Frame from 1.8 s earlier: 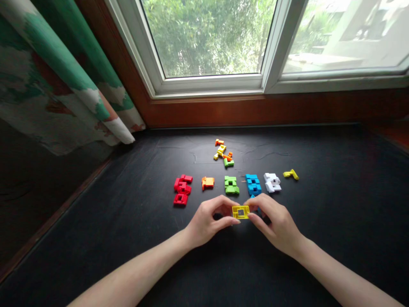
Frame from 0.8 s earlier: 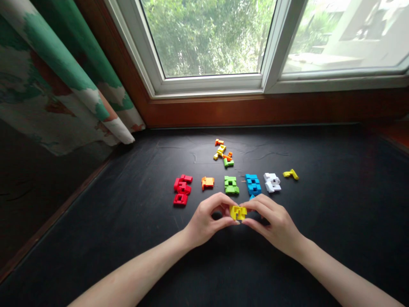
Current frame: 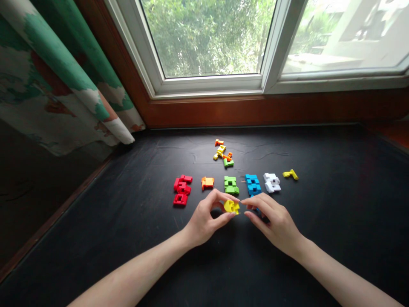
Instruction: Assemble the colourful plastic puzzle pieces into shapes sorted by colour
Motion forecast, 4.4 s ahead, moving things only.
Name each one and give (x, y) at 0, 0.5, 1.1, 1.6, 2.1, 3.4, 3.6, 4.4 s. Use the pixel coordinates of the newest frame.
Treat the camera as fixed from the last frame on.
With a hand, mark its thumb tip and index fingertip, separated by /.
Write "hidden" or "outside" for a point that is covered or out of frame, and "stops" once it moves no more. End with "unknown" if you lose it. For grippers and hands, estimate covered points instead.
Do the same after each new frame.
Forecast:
yellow puzzle block with a square hole: (232, 207) (230, 204) (231, 209) (235, 214) (236, 214) (238, 212) (241, 212) (290, 183)
left hand: (235, 214)/(231, 206) (234, 211)/(231, 203) (238, 217)/(237, 206) (242, 224)/(232, 203) (241, 223)/(234, 203) (237, 216)/(235, 205) stops
right hand: (248, 211)/(242, 206) (249, 210)/(242, 207) (248, 212)/(242, 208) (247, 218)/(238, 210) (246, 217)/(241, 213) (244, 218)/(241, 210) (249, 215)/(243, 206) (291, 186)/(284, 172)

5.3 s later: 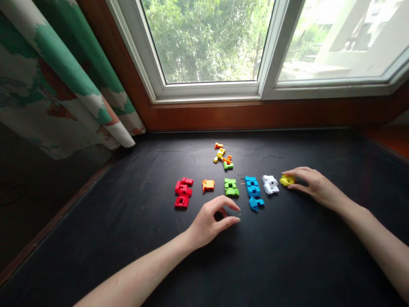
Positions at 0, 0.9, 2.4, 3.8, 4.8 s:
yellow T-shaped puzzle piece: (219, 158) (219, 158) (238, 219) stops
left hand: (240, 219)/(239, 212) (225, 183)/(227, 179) (235, 223)/(232, 219) (235, 218)/(232, 219) (236, 223)/(233, 215)
right hand: (288, 185)/(283, 176) (293, 193)/(285, 181) (239, 224)/(241, 221) (245, 223)/(241, 214) (246, 222)/(241, 214)

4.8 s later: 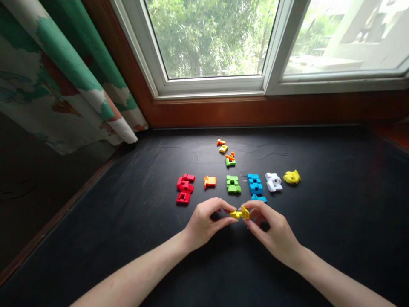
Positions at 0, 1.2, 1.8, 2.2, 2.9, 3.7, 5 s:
yellow T-shaped puzzle piece: (240, 213) (241, 214) (239, 212) (240, 215) (301, 192) (298, 185) (299, 185)
left hand: (238, 220)/(234, 212) (235, 218)/(237, 210) (235, 213)/(235, 210) (237, 217)/(235, 212) (236, 217)/(236, 213) (233, 212)/(235, 207) (228, 155)/(231, 156)
right hand: (247, 219)/(243, 211) (249, 217)/(241, 210) (247, 221)/(241, 212) (245, 223)/(242, 212) (308, 202)/(304, 188) (304, 191)/(301, 183) (289, 204)/(280, 201)

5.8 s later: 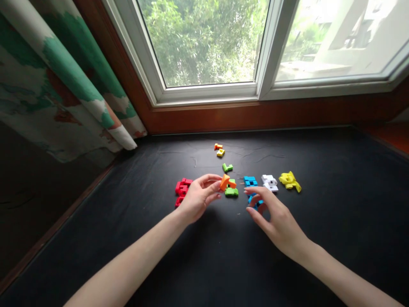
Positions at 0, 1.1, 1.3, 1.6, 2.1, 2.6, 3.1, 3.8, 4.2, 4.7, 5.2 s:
orange T-shaped puzzle piece: (227, 182) (230, 213) stops
left hand: (225, 183)/(221, 180) (232, 226)/(231, 203) (232, 227)/(232, 208) (232, 227)/(231, 208) (231, 222)/(232, 208) (231, 221)/(230, 209) (230, 218)/(229, 217) (232, 226)/(229, 208) (230, 225)/(229, 207) (232, 228)/(230, 208) (231, 225)/(231, 207)
right hand: (250, 207)/(244, 193) (236, 217)/(234, 216) (236, 217)/(233, 217) (236, 216)/(234, 217) (237, 217)/(235, 216) (236, 221)/(236, 218) (239, 228)/(236, 223) (241, 224)/(236, 221) (241, 221)/(238, 215) (243, 222)/(239, 219) (243, 222)/(238, 219)

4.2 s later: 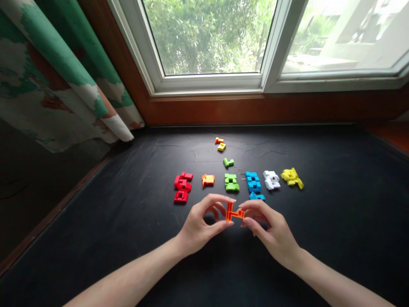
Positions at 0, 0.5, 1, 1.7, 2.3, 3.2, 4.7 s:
left hand: (232, 222)/(231, 203) (234, 225)/(232, 204) (233, 221)/(233, 203) (232, 220)/(234, 212) (233, 225)/(234, 213) (235, 229)/(237, 207) (230, 219)/(228, 211)
right hand: (244, 218)/(240, 212) (245, 218)/(241, 215) (245, 219)/(241, 215) (246, 224)/(240, 219) (246, 221)/(243, 217) (244, 223)/(244, 219) (243, 221)/(239, 218)

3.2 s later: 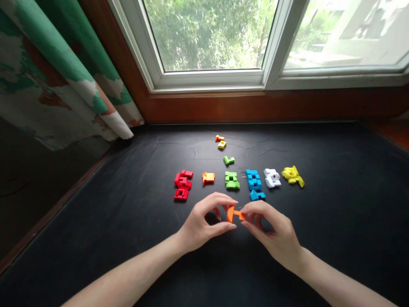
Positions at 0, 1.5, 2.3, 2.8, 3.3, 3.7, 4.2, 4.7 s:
left hand: (235, 227)/(237, 205) (231, 217)/(228, 209) (240, 232)/(233, 204) (236, 226)/(234, 205) (232, 215)/(232, 212) (230, 211)/(232, 209) stops
right hand: (245, 220)/(244, 217) (243, 219)/(240, 215) (246, 214)/(244, 210) (245, 218)/(241, 207) (243, 220)/(239, 205) (242, 221)/(242, 211) (245, 216)/(243, 210) (243, 218)/(241, 207)

